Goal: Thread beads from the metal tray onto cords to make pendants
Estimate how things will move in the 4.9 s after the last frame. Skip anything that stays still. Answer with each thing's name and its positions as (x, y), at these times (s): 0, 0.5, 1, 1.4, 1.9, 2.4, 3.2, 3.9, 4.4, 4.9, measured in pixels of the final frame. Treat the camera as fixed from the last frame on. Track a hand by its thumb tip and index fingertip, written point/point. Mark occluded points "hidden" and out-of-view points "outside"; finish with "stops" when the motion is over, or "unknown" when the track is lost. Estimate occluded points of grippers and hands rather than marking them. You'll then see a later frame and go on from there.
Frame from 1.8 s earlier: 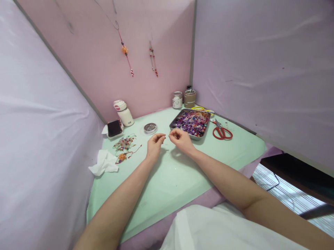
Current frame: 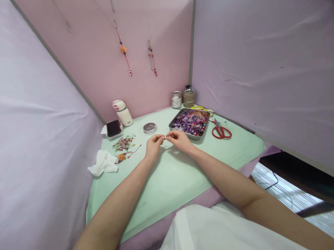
left hand: (164, 137)/(164, 137) (162, 136)/(162, 136) (164, 136)/(163, 136) (164, 137)/(163, 137) (167, 138)/(166, 138) (166, 137)/(165, 137) (164, 136)/(166, 136) (165, 138)/(165, 137) (161, 135)/(161, 136) (156, 129)/(154, 132)
right hand: (167, 137)/(167, 138) (169, 137)/(169, 135) (169, 136)/(169, 137) (170, 137)/(169, 139) (168, 138)/(168, 139) (168, 136)/(168, 137) (169, 136)/(170, 138) (170, 135)/(172, 136) (169, 134)/(170, 136) (173, 132)/(176, 133)

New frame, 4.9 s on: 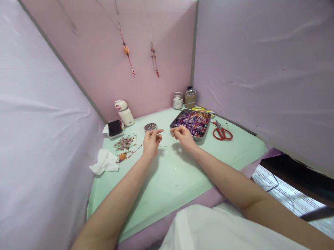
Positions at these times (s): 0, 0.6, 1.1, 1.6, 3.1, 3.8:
left hand: (157, 129)/(155, 132) (162, 132)/(160, 131) (166, 137)/(162, 136) (170, 138)/(168, 139) (168, 136)/(167, 136) (166, 134)/(165, 134)
right hand: (175, 132)/(177, 133) (171, 133)/(173, 132) (168, 138)/(168, 137) (170, 137)/(170, 134) (167, 138)/(169, 140) (167, 141)/(166, 142)

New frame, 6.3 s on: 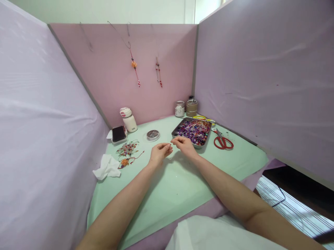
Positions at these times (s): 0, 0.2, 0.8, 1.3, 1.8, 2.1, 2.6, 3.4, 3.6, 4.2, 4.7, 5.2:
small bead: hidden hidden hidden hidden hidden (178, 128) (172, 138) (172, 139) stops
right hand: (172, 141)/(172, 144) (172, 140)/(172, 143) (196, 125)/(196, 125) (181, 133)/(179, 134) (181, 136)/(180, 137) (179, 131)/(178, 131) (175, 137)/(174, 135) (174, 138)/(172, 138) (174, 138)/(172, 138) (173, 139)/(172, 139) stops

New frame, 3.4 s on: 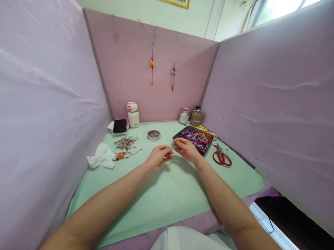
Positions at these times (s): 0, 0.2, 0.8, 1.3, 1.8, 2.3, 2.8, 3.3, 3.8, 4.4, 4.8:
right hand: (176, 142)/(175, 141) (176, 142)/(174, 141) (176, 143)/(174, 142) (175, 143)/(173, 143) (174, 144)/(173, 144) (173, 148)/(170, 148) (185, 136)/(184, 135) (184, 140)/(181, 141) (182, 138)/(180, 139) (179, 144)/(179, 143) (178, 145)/(177, 145)

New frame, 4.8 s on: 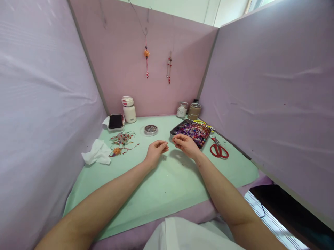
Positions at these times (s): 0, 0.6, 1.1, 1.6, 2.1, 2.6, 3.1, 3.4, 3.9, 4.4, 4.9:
left hand: (168, 143)/(167, 144) (168, 143)/(167, 144) (168, 143)/(167, 144) (169, 144)/(168, 145) (170, 144)/(169, 146) (171, 145)/(170, 146) (170, 144)/(172, 144) (172, 145)/(173, 145) (172, 145)/(171, 145) stops
right hand: (175, 139)/(174, 139) (174, 140)/(174, 139) (174, 141)/(173, 140) (173, 141)/(171, 141) (171, 143)/(169, 142) (171, 142)/(169, 142) (172, 141)/(171, 144) (173, 140)/(171, 142) (172, 141)/(170, 142) (185, 130)/(184, 130) (180, 135)/(178, 136)

